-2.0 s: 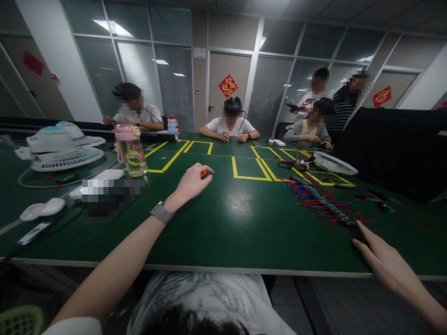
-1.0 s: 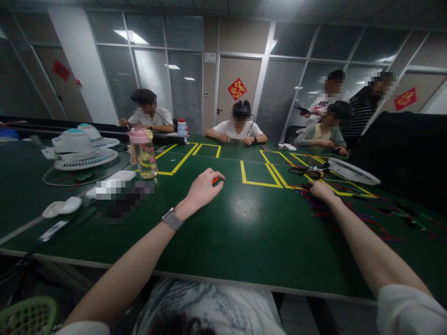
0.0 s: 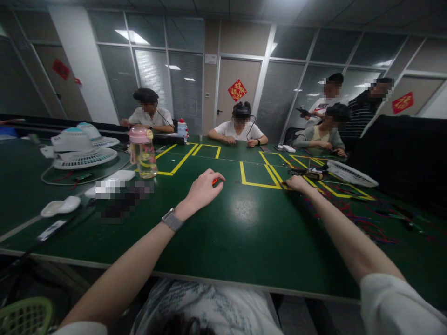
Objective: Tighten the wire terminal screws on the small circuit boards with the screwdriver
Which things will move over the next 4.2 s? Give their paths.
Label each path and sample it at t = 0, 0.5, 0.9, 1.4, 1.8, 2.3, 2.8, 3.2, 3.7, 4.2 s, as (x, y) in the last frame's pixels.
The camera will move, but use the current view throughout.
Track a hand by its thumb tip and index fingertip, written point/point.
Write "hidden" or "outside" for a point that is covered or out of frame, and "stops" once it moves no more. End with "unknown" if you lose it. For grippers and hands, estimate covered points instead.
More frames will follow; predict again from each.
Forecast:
orange and black screwdriver: (217, 181) (216, 181) (217, 182) (217, 178) (220, 188) (229, 192) stops
small circuit board with red and blue wires: (285, 185) (282, 185) (280, 185) (250, 185) (229, 216) (232, 217) (232, 217) (232, 217) (230, 218) (229, 221)
left hand: (222, 183)/(225, 182) (223, 183)/(226, 183) (223, 184)/(226, 183) (222, 177)/(226, 176) (226, 171)/(229, 166) (234, 179)/(234, 176) (234, 180)/(235, 177) (236, 182)/(237, 179) (243, 185)/(245, 179) (240, 183)/(241, 179)

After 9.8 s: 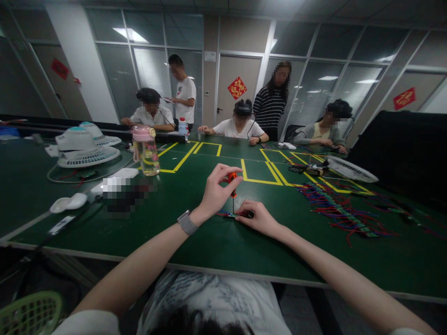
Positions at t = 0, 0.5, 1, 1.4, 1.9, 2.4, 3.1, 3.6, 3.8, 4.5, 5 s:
left hand: (240, 178)/(243, 171) (240, 178)/(243, 172) (241, 178)/(244, 172) (241, 179)/(245, 169) (242, 178)/(248, 168) (240, 176)/(247, 169) (243, 178)/(243, 171) (242, 178)/(245, 173) (235, 174)/(243, 168) (234, 171)/(243, 162) (236, 173)/(241, 165)

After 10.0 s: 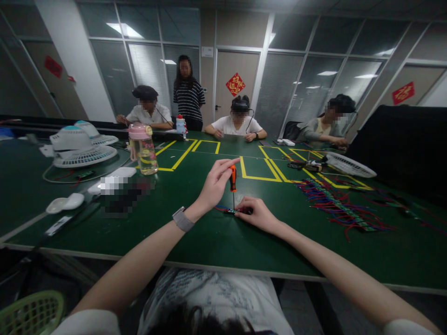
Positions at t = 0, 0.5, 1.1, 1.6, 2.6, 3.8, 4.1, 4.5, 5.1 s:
left hand: (232, 169)/(240, 161) (232, 169)/(240, 161) (233, 169)/(240, 160) (235, 171)/(241, 161) (235, 171)/(239, 161) (240, 178)/(241, 161) stops

